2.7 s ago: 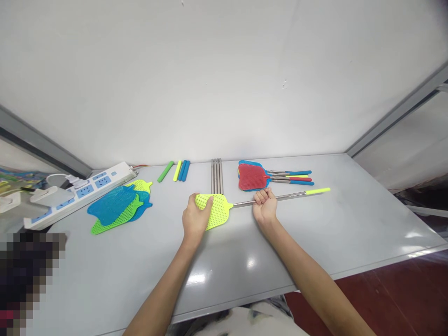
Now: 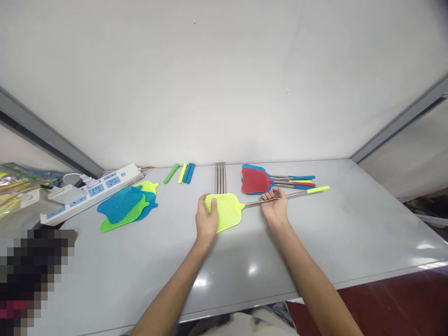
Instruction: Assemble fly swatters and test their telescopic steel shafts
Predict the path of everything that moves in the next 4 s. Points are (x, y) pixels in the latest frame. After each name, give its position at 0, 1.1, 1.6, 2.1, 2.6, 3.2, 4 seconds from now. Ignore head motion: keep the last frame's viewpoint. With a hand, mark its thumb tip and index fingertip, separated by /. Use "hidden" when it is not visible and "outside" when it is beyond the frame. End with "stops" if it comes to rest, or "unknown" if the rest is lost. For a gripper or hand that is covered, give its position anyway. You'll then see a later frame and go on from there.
left hand: (214, 200)/(211, 195) (230, 204)/(232, 199) (232, 206)/(232, 203) stops
right hand: (279, 187)/(277, 191) (285, 190)/(286, 199) (284, 190)/(284, 199) (286, 192)/(283, 201) (281, 193)/(279, 203) stops

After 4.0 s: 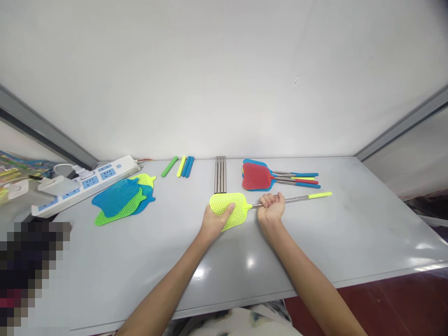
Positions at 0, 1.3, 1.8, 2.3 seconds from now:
neon yellow fly swatter with telescopic steel shaft: (239, 209) (224, 199) (188, 218) (185, 216)
left hand: (235, 205)/(234, 201) (213, 194)/(213, 189) (179, 210)/(177, 205) (177, 210)/(159, 199)
right hand: (280, 192)/(278, 202) (260, 185)/(252, 189) (229, 205)/(220, 221) (234, 199)/(227, 207)

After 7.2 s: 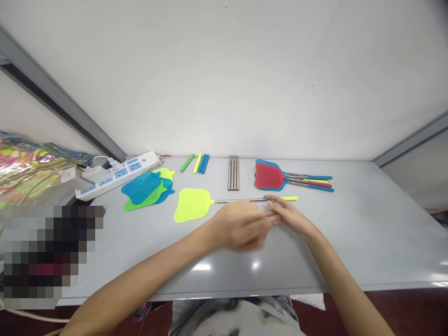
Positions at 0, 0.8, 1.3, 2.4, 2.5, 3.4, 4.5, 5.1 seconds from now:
neon yellow fly swatter with telescopic steel shaft: (201, 203) (194, 209) (192, 214) (193, 214) (193, 213) (175, 211) (186, 213) (184, 214)
left hand: (258, 223)/(259, 221) (235, 204)/(239, 204) (234, 205)/(239, 206) (241, 206)/(239, 210) (242, 206)/(240, 210) (247, 206)/(231, 214) (250, 206)/(241, 214) (245, 208)/(239, 217)
right hand: (271, 202)/(265, 197) (264, 202)/(257, 206) (271, 185)/(270, 191) (279, 189)/(280, 203) (279, 189)/(280, 203) (266, 193)/(267, 207) (271, 193)/(270, 208) (269, 196)/(266, 209)

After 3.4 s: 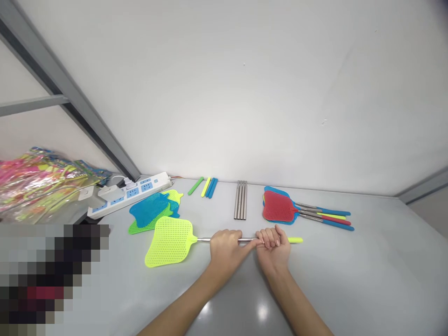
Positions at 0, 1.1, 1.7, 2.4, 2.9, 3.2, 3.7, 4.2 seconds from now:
neon yellow fly swatter with telescopic steel shaft: (180, 240) (191, 242) (188, 244) (193, 232) stops
left hand: (256, 241)/(238, 248) (259, 241)/(249, 248) (253, 243)/(246, 252) (255, 239)/(247, 243) (251, 238)/(239, 241) (250, 237)/(238, 243) (249, 237)/(239, 244) (261, 235)/(247, 241)
right hand: (277, 227)/(279, 244) (283, 228)/(282, 246) (280, 231)/(277, 247) (284, 228)/(279, 236) (282, 228)/(277, 235) (281, 227)/(277, 234) (278, 228)/(278, 241) (280, 226)/(281, 241)

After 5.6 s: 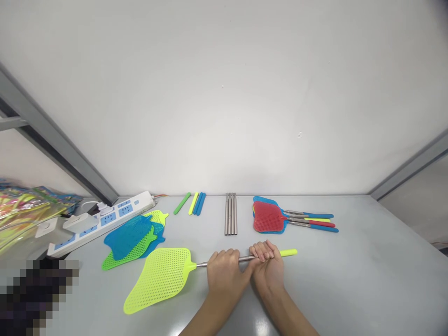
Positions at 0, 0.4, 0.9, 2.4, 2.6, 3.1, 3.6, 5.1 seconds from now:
neon yellow fly swatter with telescopic steel shaft: (174, 273) (174, 277) (182, 278) (191, 263) stops
left hand: (253, 259)/(239, 267) (253, 258)/(243, 269) (251, 261)/(246, 271) (246, 255)/(233, 260) (247, 257)/(234, 265) (248, 257)/(235, 265) (248, 257)/(236, 264) (251, 258)/(239, 267)
right hand: (268, 242)/(272, 258) (268, 242)/(272, 259) (268, 243)/(272, 261) (271, 238)/(275, 250) stops

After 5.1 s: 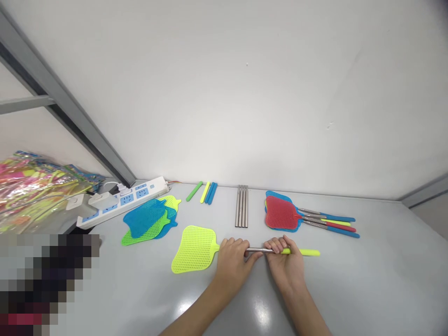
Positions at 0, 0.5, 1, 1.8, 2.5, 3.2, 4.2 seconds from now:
neon yellow fly swatter with telescopic steel shaft: (204, 248) (204, 247) (204, 247) (202, 256) (205, 276) (213, 263) (215, 259)
left hand: (260, 252)/(248, 259) (261, 252)/(248, 258) (260, 252)/(247, 258) (256, 253)/(253, 261) (262, 263)/(262, 274) (266, 258)/(266, 262) (258, 255)/(252, 268)
right hand: (285, 235)/(288, 248) (285, 235)/(288, 248) (286, 236)/(288, 249) (291, 237)/(292, 253) (290, 244)/(290, 262) (298, 237)/(299, 251) (304, 235)/(306, 248)

